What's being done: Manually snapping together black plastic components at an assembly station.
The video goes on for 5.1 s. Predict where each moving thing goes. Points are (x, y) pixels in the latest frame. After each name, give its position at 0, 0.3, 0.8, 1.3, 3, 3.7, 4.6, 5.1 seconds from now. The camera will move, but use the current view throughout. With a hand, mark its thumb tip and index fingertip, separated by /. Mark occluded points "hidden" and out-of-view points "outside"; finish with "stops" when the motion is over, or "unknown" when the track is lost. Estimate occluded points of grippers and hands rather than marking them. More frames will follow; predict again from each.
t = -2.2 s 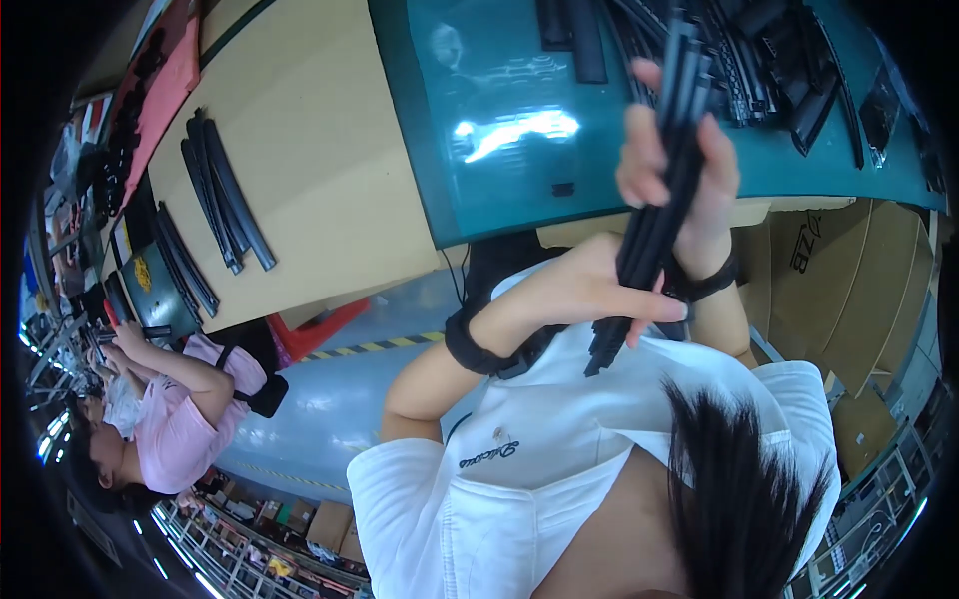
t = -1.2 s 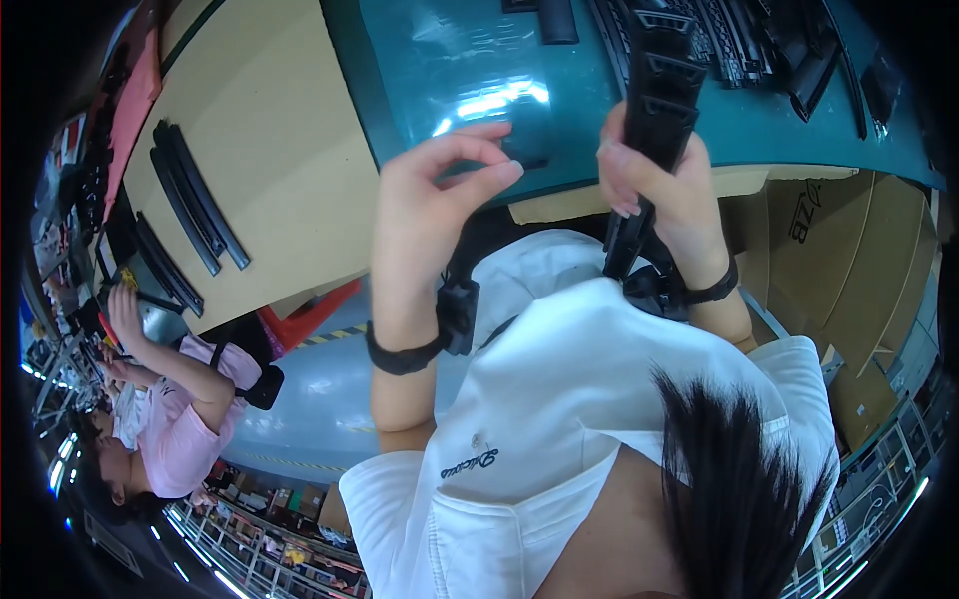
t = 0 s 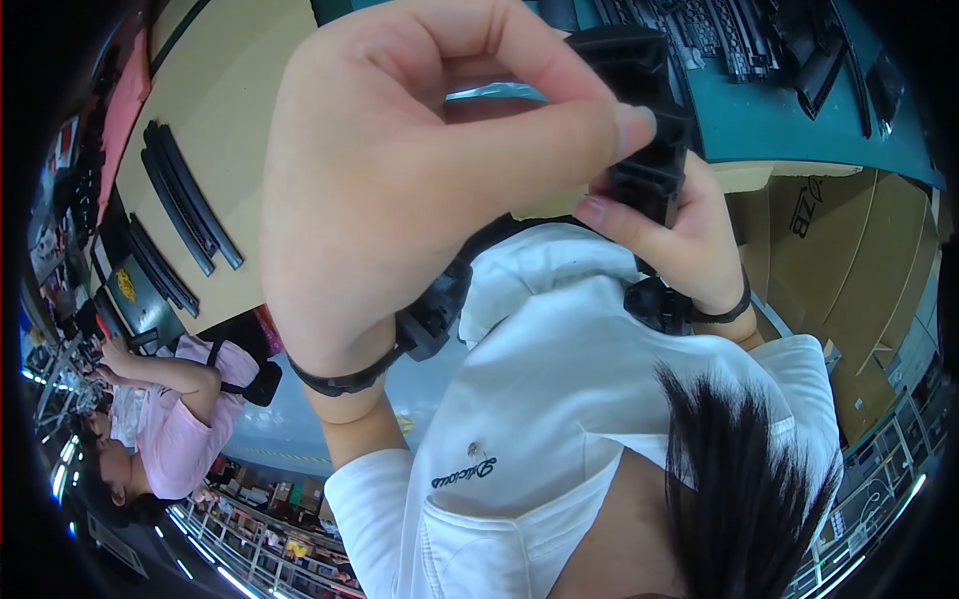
bundle of black plastic strips: (647, 157) (656, 163) (661, 159) (669, 162) (675, 128) (663, 130) (668, 140) (662, 131)
small black adhesive pad: hidden hidden hidden hidden (544, 157) (635, 17) (660, 39) hidden
left hand: (606, 126)/(588, 127) (613, 123)/(590, 125) (629, 121)/(611, 126) (582, 90)/(563, 111) (528, 163)/(525, 160) (578, 42)/(575, 34) (577, 47)/(577, 41) (561, 38)/outside
right hand: (578, 220)/(580, 159) (582, 222)/(582, 157) (580, 216)/(580, 152) (583, 217)/(577, 150) (624, 147)/(637, 138) (602, 195)/(602, 129) (601, 204)/(606, 138) (596, 197)/(604, 137)

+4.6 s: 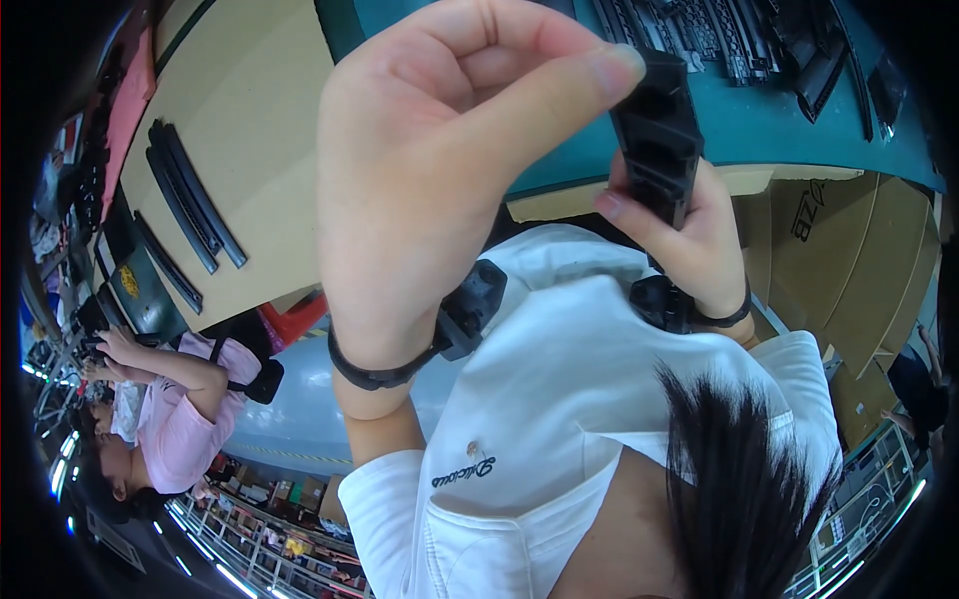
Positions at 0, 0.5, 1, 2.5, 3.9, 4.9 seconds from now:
bundle of black plastic strips: (661, 147) (656, 137) (631, 79) (189, 214) (153, 184) (153, 184)
clear plastic backing sheet: (474, 73) (474, 73) (474, 73) (825, 227) hidden hidden
left hand: (569, 58)/(571, 50) (555, 48)/(532, 6) (656, 179)/(629, 80) (189, 181)/(168, 154) (331, 35)/outside unknown
right hand: (597, 208)/(602, 144) (591, 202)/(600, 142) (624, 62)/(577, 12) (844, 328)/(857, 317) unknown

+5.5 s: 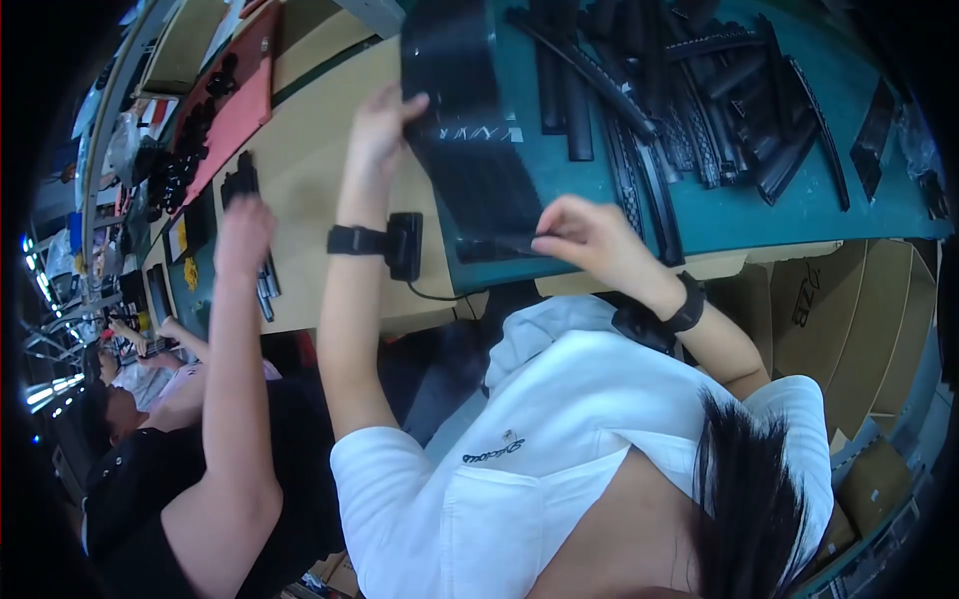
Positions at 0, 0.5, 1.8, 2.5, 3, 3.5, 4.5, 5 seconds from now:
bundle of black plastic strips: hidden hidden (706, 40) (620, 141) (559, 194) (552, 209) (673, 219) (680, 207)
sheet of black adhesive pads: (468, 135) (500, 179) (504, 168) stops
left hand: (421, 88)/(406, 72) (498, 223)/(467, 156) (546, 215)/(513, 145) (586, 193)/(581, 161) (535, 210)/(518, 160) (524, 190)/(567, 184) (661, 316)/(643, 310) (542, 193)/(538, 176)
right hand: (546, 245)/(546, 225) (565, 203)/(558, 175) (691, 38)/(698, 18) (675, 135)/(644, 123) (607, 260)/(620, 257) (576, 241)/(575, 212) (702, 160)/(684, 194) (677, 188)/(671, 217)

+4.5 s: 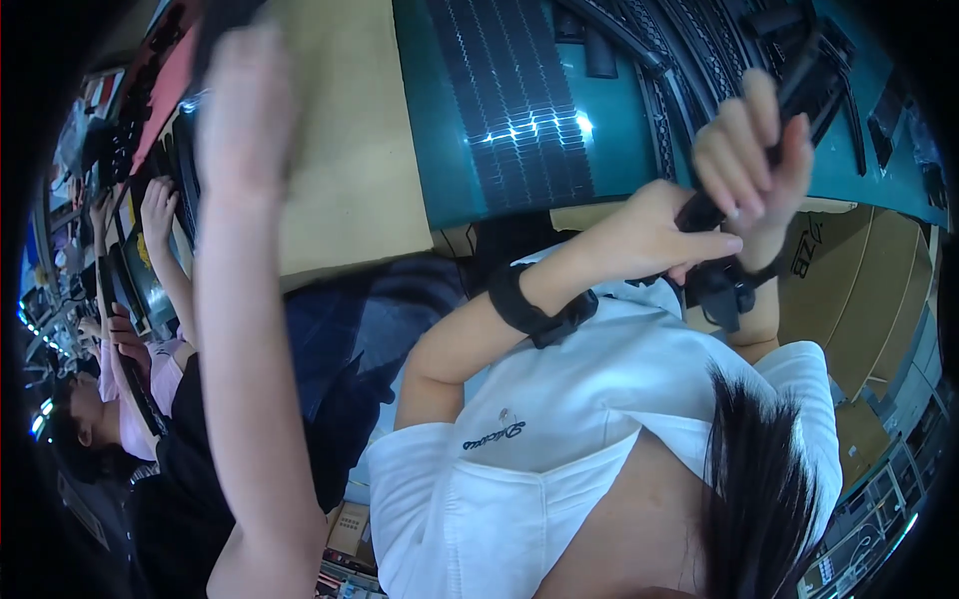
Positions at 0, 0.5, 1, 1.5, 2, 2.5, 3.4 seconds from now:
bundle of black plastic strips: (757, 157) (753, 146) (737, 137) (717, 128) (705, 136) (729, 130) (729, 143)
left hand: (721, 260)/(695, 250) (574, 108)/(571, 88) (556, 144)/(556, 121) (560, 118)/(554, 111) (642, 98)/(631, 91) (717, 94)/(707, 81) (690, 100)/(683, 79)
right hand: (811, 107)/(787, 135) (754, 126)/(740, 154) (714, 130)/(715, 158) (693, 122)/(699, 147) (678, 154)/(680, 163) (681, 173)/(680, 173) (683, 181)/(684, 180)

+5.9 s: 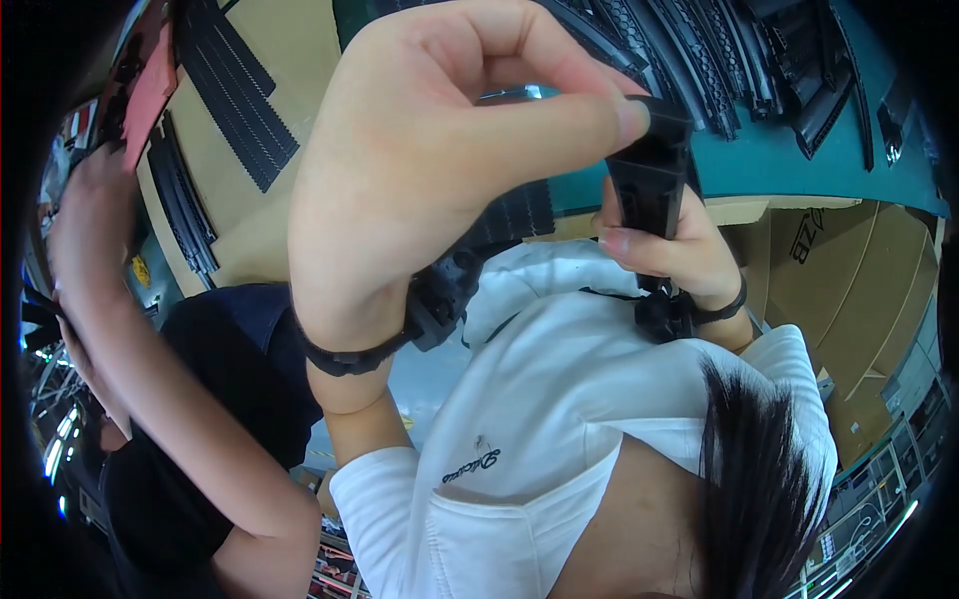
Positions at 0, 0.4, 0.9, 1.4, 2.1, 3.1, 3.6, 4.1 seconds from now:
bundle of black plastic strips: (650, 192) (633, 178) (657, 187) (654, 206) (602, 196) (181, 177) (190, 181) (190, 181)
bundle of black plastic strips: hidden hidden hidden hidden hidden hidden outside (861, 236)
right hand: (604, 244)/(618, 226) (595, 237)/(609, 228) (629, 255)/(650, 247) (620, 261)/(635, 247) (601, 272)/(597, 238) outside outside unknown

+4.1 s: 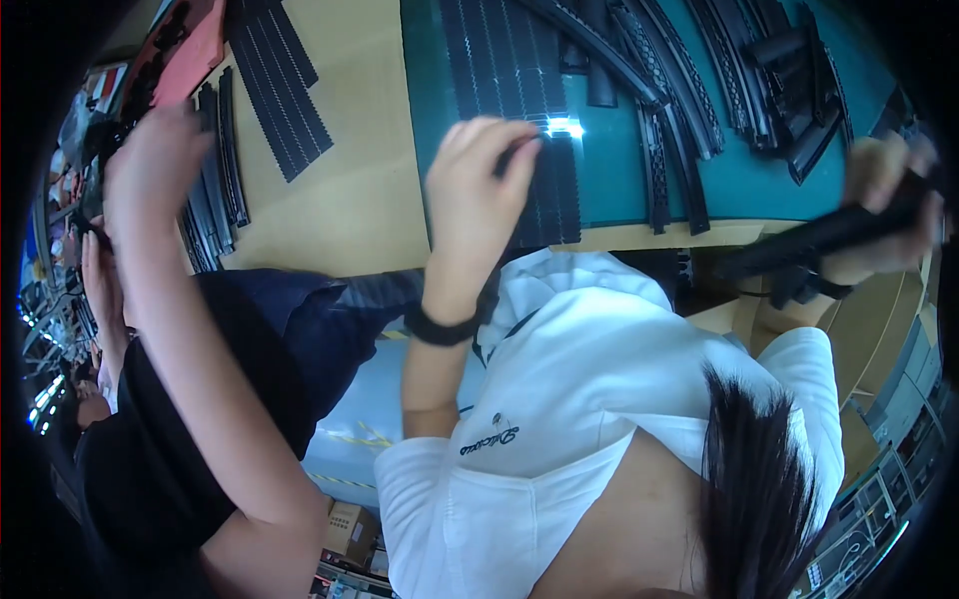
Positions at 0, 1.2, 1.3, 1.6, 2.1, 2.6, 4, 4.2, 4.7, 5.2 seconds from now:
bundle of black plastic strips: (847, 228) (688, 174) (689, 173) (696, 176) (698, 179) (702, 181) (701, 164) (693, 146) (707, 157) (707, 162)
left hand: (524, 145)/(520, 133) (610, 148)/(605, 144) (621, 147)/(617, 140) (663, 139)/(657, 118) (661, 136)/(661, 117) (643, 130)/(642, 104) (600, 137)/(596, 133) (597, 126)/(592, 122) (689, 84)/(689, 80) (694, 85)/(694, 74)
right hand: (901, 195)/(888, 149) (666, 184)/(648, 175) (663, 191)/(645, 180) (650, 215)/(636, 181) (655, 217)/(650, 213) (648, 220)/(632, 147) (689, 150)/(676, 147) (680, 133)/(668, 133) (669, 203)/(665, 204) (666, 208)/(663, 205)

